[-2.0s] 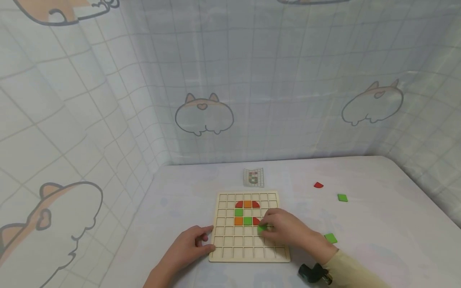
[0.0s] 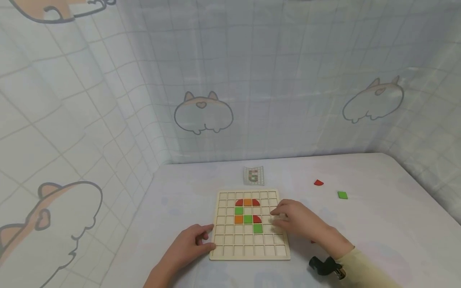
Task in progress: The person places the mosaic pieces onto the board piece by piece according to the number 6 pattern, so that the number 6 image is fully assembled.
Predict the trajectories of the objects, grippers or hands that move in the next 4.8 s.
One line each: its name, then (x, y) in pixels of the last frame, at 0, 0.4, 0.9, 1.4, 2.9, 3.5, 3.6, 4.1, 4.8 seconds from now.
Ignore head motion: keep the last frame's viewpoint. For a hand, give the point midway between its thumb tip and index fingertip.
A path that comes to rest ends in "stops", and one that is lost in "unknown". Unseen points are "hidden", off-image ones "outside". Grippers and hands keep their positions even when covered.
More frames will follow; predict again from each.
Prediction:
red quarter-circle mosaic tile: (313, 242) (313, 242) (313, 242) (313, 242) (312, 237) (305, 236) (304, 236) (294, 234) (279, 231)
right hand: (266, 222) (281, 222) (296, 230) (303, 238) (304, 242) (297, 241) (296, 242) (286, 240) (271, 238)

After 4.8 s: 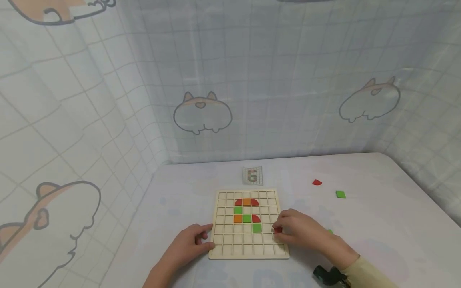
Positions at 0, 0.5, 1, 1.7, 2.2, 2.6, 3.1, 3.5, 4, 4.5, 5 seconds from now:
red quarter-circle mosaic tile: (277, 230) (266, 231) (259, 235) (257, 236) stops
right hand: (270, 237) (258, 238) (250, 242) (247, 244) (247, 243) (251, 240) (264, 235) (276, 234) (293, 233) (307, 233) (316, 234)

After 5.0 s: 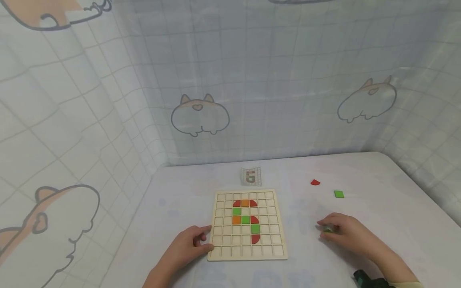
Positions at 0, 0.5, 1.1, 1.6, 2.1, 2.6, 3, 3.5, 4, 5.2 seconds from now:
green square mosaic tile: (327, 232) (327, 234) (327, 234) (322, 234) (308, 231) (289, 228) (277, 227) (265, 230) (255, 232) (246, 238)
right hand: (314, 234) (318, 239) (318, 239) (314, 239) (301, 237) (283, 233) (270, 232) (257, 234) (245, 240) (236, 244)

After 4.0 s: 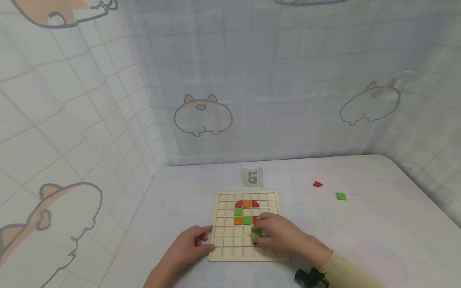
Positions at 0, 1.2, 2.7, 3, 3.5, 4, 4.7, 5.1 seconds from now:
green square mosaic tile: (256, 233) (247, 238) stops
right hand: (246, 240) (237, 245) (274, 222) (291, 211) (309, 192) (311, 187) (313, 191) (313, 193)

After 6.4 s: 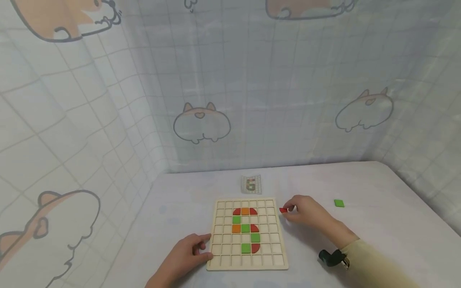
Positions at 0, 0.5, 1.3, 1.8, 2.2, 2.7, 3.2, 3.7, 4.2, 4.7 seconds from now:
red quarter-circle mosaic tile: (283, 210) (268, 218) (253, 229) (241, 238) (235, 245) stops
right hand: (280, 215) (264, 224) (247, 234) (236, 243) (229, 251) (229, 253) (230, 255) (241, 240) (257, 229) (282, 220)

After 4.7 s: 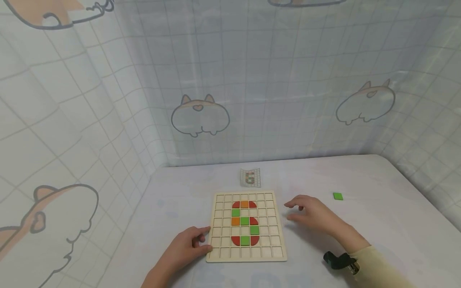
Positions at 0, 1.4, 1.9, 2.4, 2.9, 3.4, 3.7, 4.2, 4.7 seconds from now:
green square mosaic tile: (338, 196) (338, 196) (338, 195) (338, 197) (335, 198) (319, 197) (306, 199) (285, 208) (267, 214)
right hand: (281, 214) (330, 197) (333, 199) (333, 201) (330, 202) (314, 202) (301, 205) (279, 212) (261, 219)

